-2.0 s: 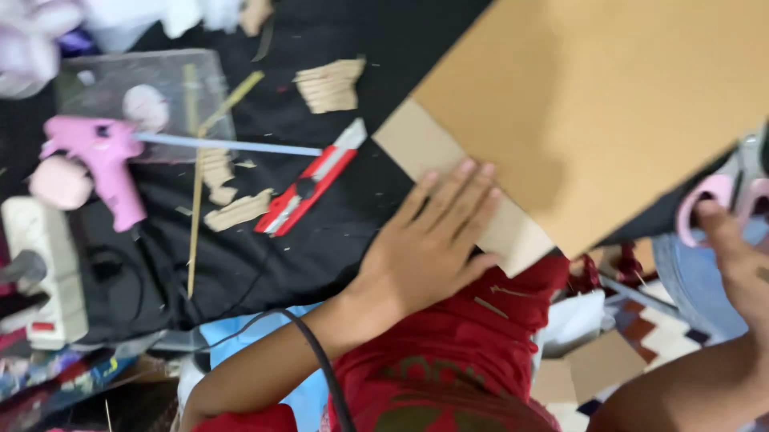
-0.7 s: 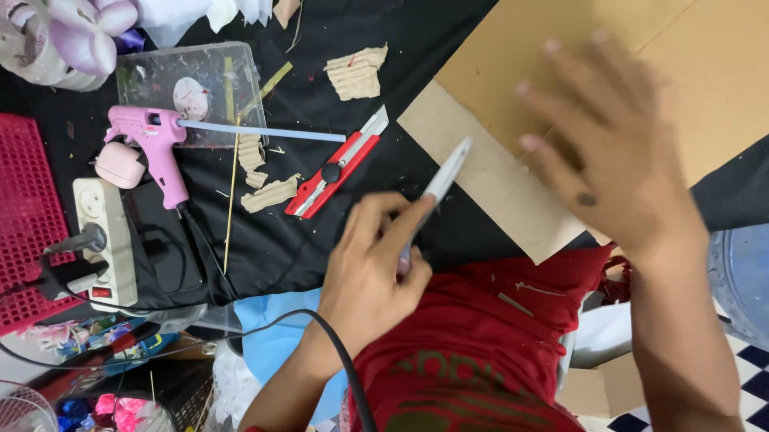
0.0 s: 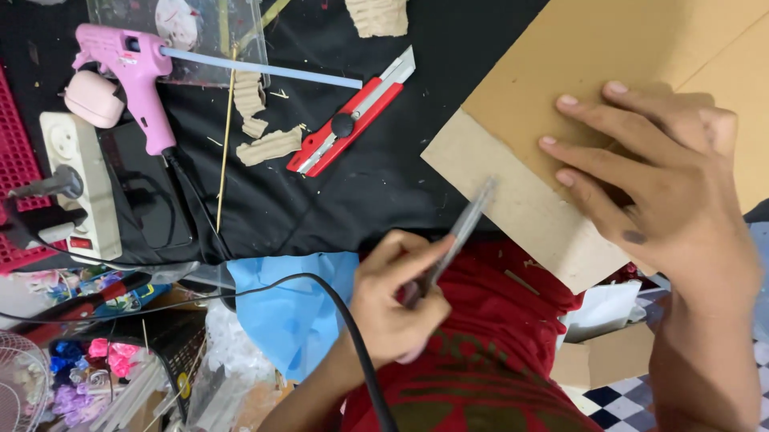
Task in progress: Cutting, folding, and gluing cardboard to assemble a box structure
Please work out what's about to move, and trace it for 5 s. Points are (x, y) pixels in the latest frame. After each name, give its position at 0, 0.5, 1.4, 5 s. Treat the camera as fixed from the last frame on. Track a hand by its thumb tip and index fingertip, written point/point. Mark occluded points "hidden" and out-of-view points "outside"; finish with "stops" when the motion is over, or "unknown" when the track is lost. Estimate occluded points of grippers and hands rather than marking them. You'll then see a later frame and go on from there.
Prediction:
brown cardboard sheet: (607, 126) (599, 131) (599, 131) (636, 149)
pink-handled scissors: (447, 254) (440, 257) (477, 274) outside
pink hot glue gun: (132, 64) (132, 64) (132, 64) (215, 47)
left hand: (431, 292)/(452, 239) (425, 296)/(444, 244) (462, 308)/(485, 258) (202, 123)/(112, 52)
right hand: (568, 167)/(549, 146) (564, 169)/(548, 146) (560, 167)/(547, 144) (704, 89)/(749, 2)

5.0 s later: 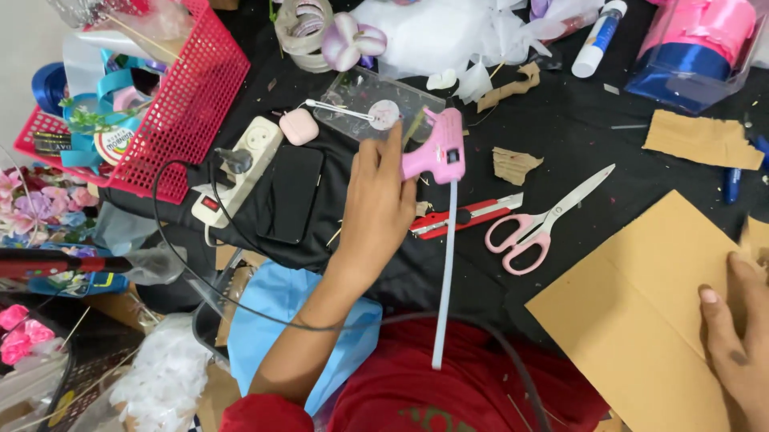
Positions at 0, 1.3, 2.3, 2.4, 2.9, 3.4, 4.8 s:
brown cardboard sheet: (661, 318) (674, 367) (678, 368) (671, 369) (665, 429) outside outside
pink hot glue gun: (440, 146) (546, 208) (487, 186) stops
left hand: (405, 178)/(399, 124) (569, 230)/(554, 217) (619, 284)/(586, 244) (609, 283)/(595, 237) (659, 365)/(678, 313) outside outside
right hand: (711, 293)/(736, 257) (670, 321)/(718, 284) outside outside (765, 394)/outside outside outside

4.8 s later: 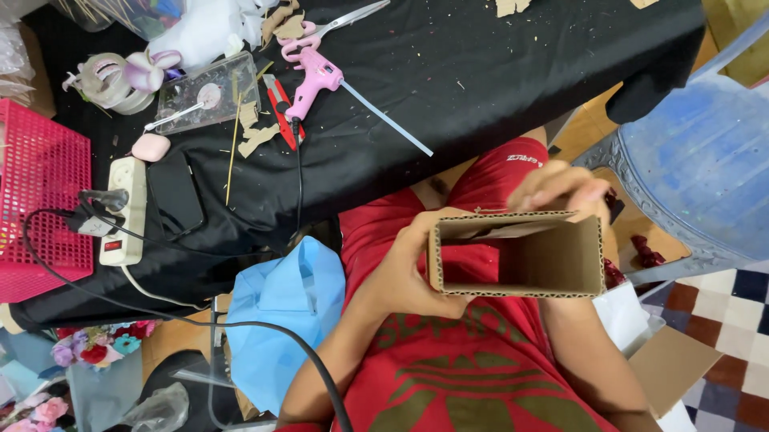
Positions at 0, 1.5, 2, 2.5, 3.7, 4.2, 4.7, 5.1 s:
brown cardboard sheet: (517, 254) (467, 192) (468, 181) (507, 176) (493, 128) (534, 194) (548, 79) outside
left hand: (475, 298)/(466, 216) (467, 214)/(446, 158) (446, 155)/(411, 130) (469, 208)/(455, 141) (482, 209)/(454, 142) (468, 234)/(457, 206) (478, 132)/(474, 93) (380, 6)/outside
right hand: (595, 197)/(541, 218) (515, 152)/(490, 130) (507, 162)/(505, 119) (561, 156)/(567, 101) (480, 200)/(475, 172) (561, 181)/(473, 152) (606, 123)/(596, 76) (457, 20)/outside

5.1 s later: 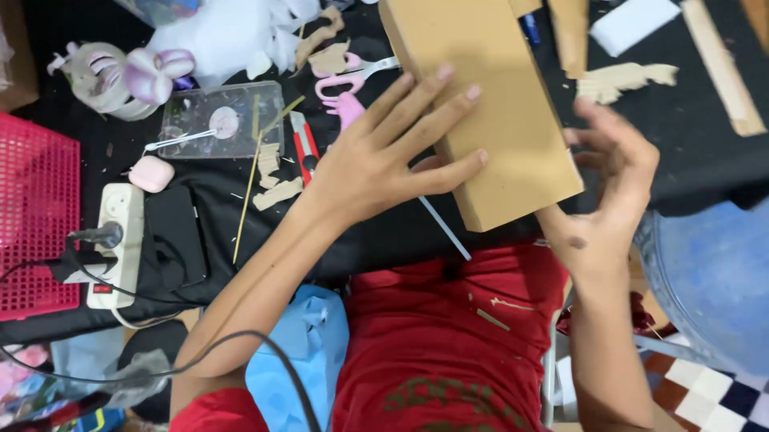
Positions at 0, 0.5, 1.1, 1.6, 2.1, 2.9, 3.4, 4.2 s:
brown cardboard sheet: (483, 102) (452, 39) (497, 65) (459, 90) (517, 89) (513, 94) (512, 96) (502, 108)
pink hot glue gun: (347, 108) (343, 116) (338, 127) (450, 208) (461, 185) (475, 189) (456, 200) (415, 213)
left hand: (456, 141)/(487, 151) (383, 101)/(420, 57) (337, 136)/(328, 124) (440, 187)/(446, 184) (455, 171)/(456, 169) (463, 189)/(442, 191) (441, 203)/(421, 206) (409, 223)/(384, 227)
right hand: (545, 185)/(580, 138) (525, 109)/(511, 55) (541, 106)/(532, 98) (523, 121)/(528, 92) (541, 120)/(567, 114) (517, 150)/(551, 115) (518, 146)/(543, 97) (517, 158)/(573, 159)

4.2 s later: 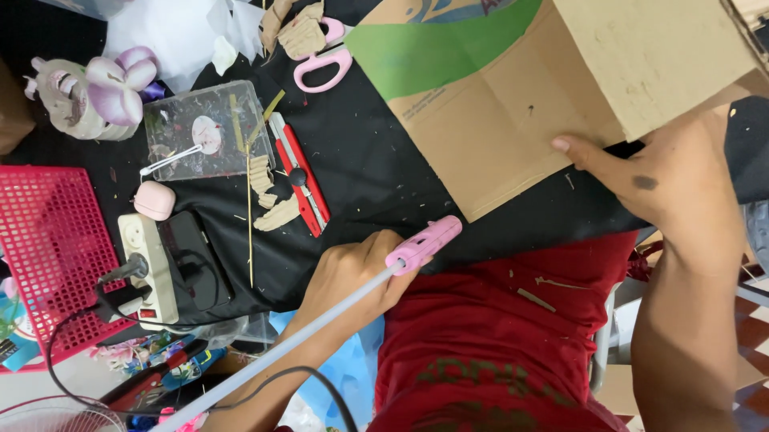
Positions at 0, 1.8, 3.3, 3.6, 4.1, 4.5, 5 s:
brown cardboard sheet: (541, 84) (549, 50) (549, 50) (549, 50) (549, 50) (551, 40) (490, 57)
pink hot glue gun: (424, 245) (191, 160) stops
white foam block: hidden hidden (429, 182) (436, 180) (452, 156) (465, 136) (459, 160)
left hand: (418, 258)/(390, 261) (417, 156)/(416, 137) (389, 163)/(400, 110) (418, 161)/(423, 131) (449, 181)/(490, 148) (451, 168)/(487, 151) (459, 172)/(490, 157)

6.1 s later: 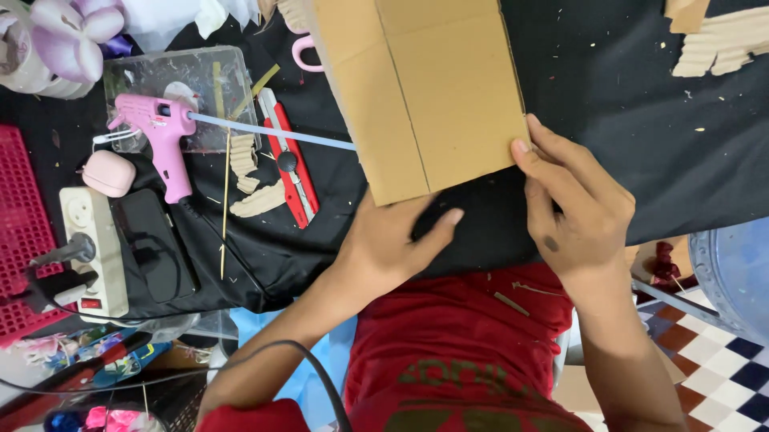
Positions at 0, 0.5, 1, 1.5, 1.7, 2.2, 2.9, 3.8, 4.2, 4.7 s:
brown cardboard sheet: (421, 96) (429, 100) (476, 85) (613, 77) (624, 79) (622, 80) (657, 82) (530, 62) (519, 94) (554, 135)
white foam block: hidden hidden hidden hidden hidden hidden hidden (560, 201) (575, 265) (598, 295)
left hand: (458, 212)/(467, 168) (398, 194)/(401, 194) (423, 191)/(413, 197) (473, 205)/(481, 183) (479, 203)/(488, 173) (494, 210)/(506, 188) (491, 210)/(466, 165) (516, 210)/(533, 143) (509, 236)/(534, 202) (493, 271)/(517, 218)
right hand: (532, 154)/(515, 147) (534, 160)/(516, 153) (563, 179)/(589, 141) (603, 199)/(609, 109) (617, 201)/(612, 102) (635, 192)/(593, 100) (560, 289)/outside (594, 203)/(634, 62) (533, 265)/(662, 93) (546, 299)/(671, 158)

